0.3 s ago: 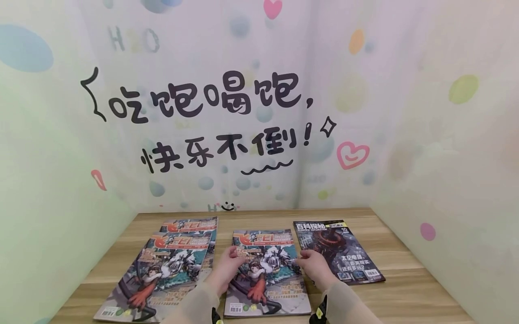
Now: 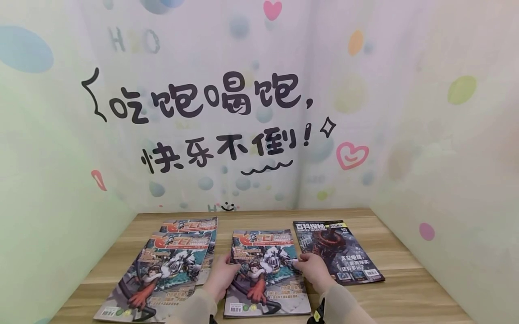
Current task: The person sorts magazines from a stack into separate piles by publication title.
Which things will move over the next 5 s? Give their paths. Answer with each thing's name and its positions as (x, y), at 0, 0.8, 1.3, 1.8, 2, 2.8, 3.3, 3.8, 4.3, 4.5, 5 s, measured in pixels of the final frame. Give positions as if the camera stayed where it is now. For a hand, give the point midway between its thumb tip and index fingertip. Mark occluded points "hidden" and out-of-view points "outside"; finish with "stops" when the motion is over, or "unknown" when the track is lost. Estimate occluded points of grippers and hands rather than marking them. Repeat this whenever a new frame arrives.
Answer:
comic magazine with orange title: (265, 269) (265, 269) (266, 268) (267, 270) (267, 269) (266, 267) (264, 266) (258, 265) (246, 265) (239, 266) (219, 268)
left hand: (235, 257) (235, 262) (233, 260) (235, 262) (236, 262) (234, 264) (231, 262) (225, 262) (212, 263) (205, 264) (185, 267)
right hand: (296, 259) (295, 263) (293, 259) (295, 260) (295, 260) (295, 260) (294, 258) (288, 258) (277, 259) (271, 259) (251, 258)

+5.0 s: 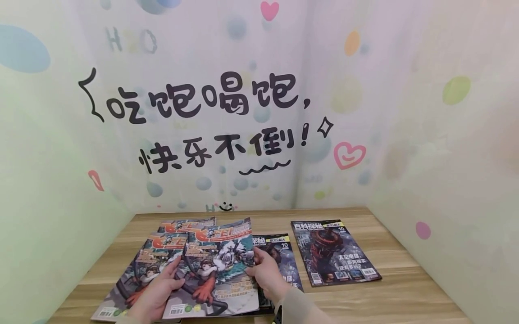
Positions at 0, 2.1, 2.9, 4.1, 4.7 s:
comic magazine with orange title: (217, 268) (166, 284) stops
dark science magazine: (274, 262) (274, 262) (274, 262) (274, 262) (265, 272)
right hand: (249, 258) (195, 284) (206, 280) (271, 257) (287, 257)

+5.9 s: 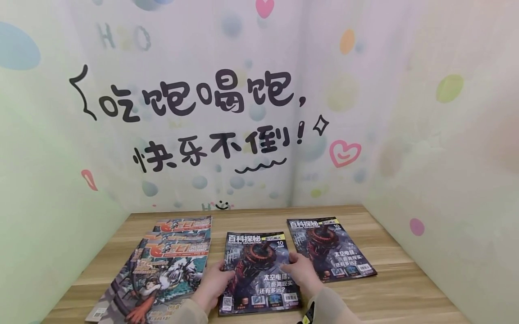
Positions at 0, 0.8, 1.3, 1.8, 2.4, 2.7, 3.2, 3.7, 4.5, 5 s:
dark science magazine: (259, 269) (259, 265) (257, 265) (258, 265) (263, 264) (272, 263) (289, 263) (309, 262) (334, 261) (338, 262)
left hand: (228, 265) (226, 265) (224, 266) (225, 263) (232, 260) (241, 258) (258, 255) (277, 256) (303, 257) (310, 264)
right hand: (285, 260) (284, 259) (284, 258) (284, 261) (290, 258) (299, 257) (314, 256) (332, 256) (357, 255) (361, 255)

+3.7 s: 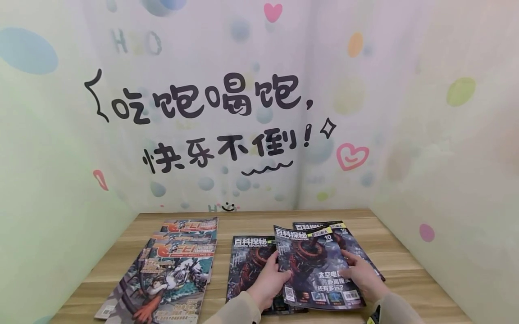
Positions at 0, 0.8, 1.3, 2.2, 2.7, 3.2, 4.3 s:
dark science magazine: (315, 266) (341, 265) (345, 266) stops
left hand: (283, 259) (309, 261) (316, 268) (318, 275) (318, 276) (309, 266) (264, 254)
right hand: (339, 261) (364, 260) (368, 260) unknown

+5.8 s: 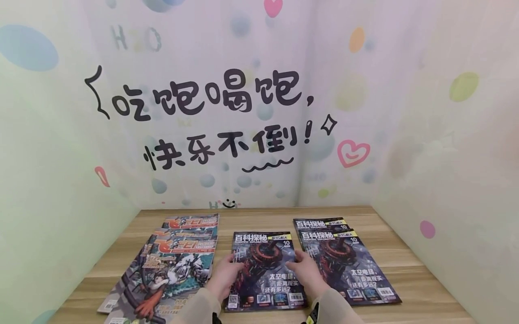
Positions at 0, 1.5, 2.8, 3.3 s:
dark science magazine: (264, 267) (262, 266) (263, 267) (280, 262)
left hand: (238, 258) (233, 258) (233, 261) (249, 255)
right hand: (292, 256) (291, 257) (291, 260) (307, 254)

